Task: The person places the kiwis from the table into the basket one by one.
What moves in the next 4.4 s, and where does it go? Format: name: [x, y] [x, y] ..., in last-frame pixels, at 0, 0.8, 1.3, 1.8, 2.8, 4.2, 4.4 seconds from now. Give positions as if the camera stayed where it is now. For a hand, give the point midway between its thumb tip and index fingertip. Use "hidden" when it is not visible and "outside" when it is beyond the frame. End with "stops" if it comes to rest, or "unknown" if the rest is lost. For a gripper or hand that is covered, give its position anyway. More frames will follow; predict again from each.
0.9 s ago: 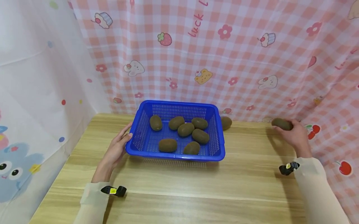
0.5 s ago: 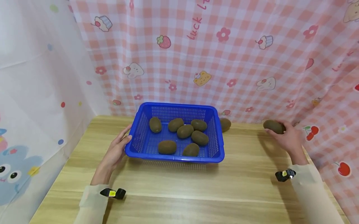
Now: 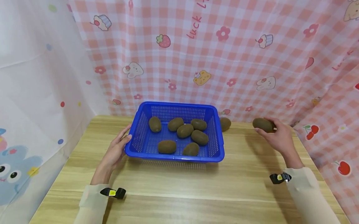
brown kiwi: [264, 124] [245, 120] [234, 118] [222, 118] [198, 121] [173, 136] [173, 136]
right hand: [256, 122] [239, 119] [228, 117] [216, 117] [193, 122] [203, 116] [206, 115]

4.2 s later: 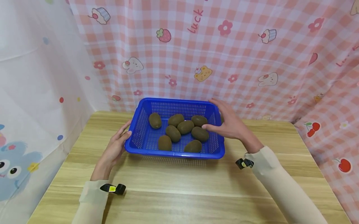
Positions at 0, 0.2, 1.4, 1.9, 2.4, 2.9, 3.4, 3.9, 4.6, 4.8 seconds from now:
brown kiwi: [225, 121] [225, 121] [225, 121] [226, 120] [226, 120] [229, 119] [233, 116] [225, 114] [204, 117] [200, 118]
right hand: [204, 113] [207, 112] [225, 114] [221, 118] [221, 118] [224, 116] [229, 114] [220, 112] [200, 116] [195, 117]

